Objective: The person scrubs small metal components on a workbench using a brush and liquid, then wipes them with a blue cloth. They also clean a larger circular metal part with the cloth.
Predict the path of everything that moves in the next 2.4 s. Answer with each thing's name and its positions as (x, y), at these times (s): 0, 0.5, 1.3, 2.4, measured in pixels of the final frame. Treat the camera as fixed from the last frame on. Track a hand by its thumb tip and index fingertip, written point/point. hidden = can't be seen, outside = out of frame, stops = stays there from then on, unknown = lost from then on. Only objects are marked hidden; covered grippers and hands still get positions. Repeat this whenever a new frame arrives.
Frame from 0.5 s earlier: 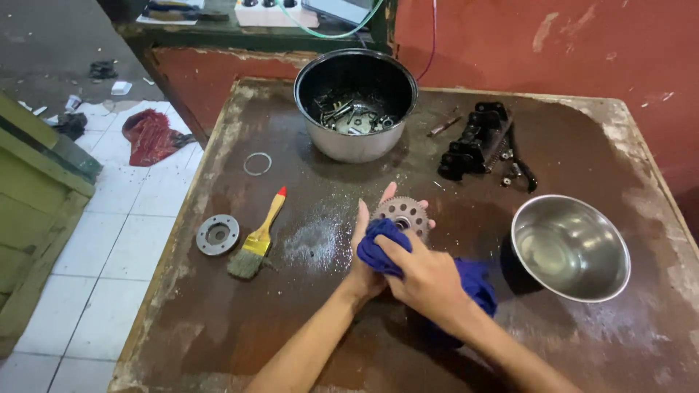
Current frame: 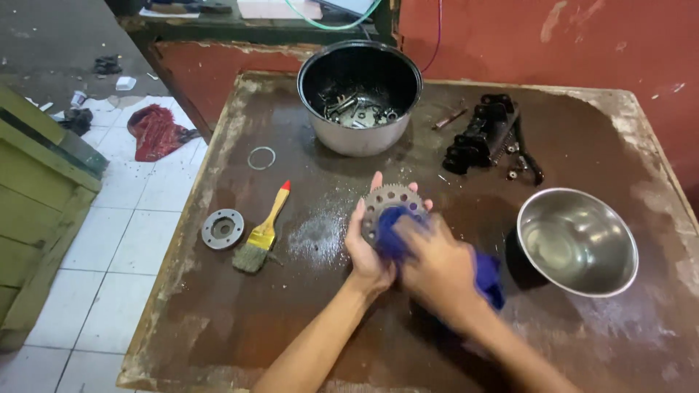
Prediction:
perforated metal gear: (392, 215) (390, 222) (400, 229) (395, 226)
blue cloth: (442, 264) (447, 269) (439, 271) (428, 277)
right hand: (408, 257)/(396, 228) (431, 258)/(420, 229) (417, 258)/(404, 227) (414, 267)/(398, 236)

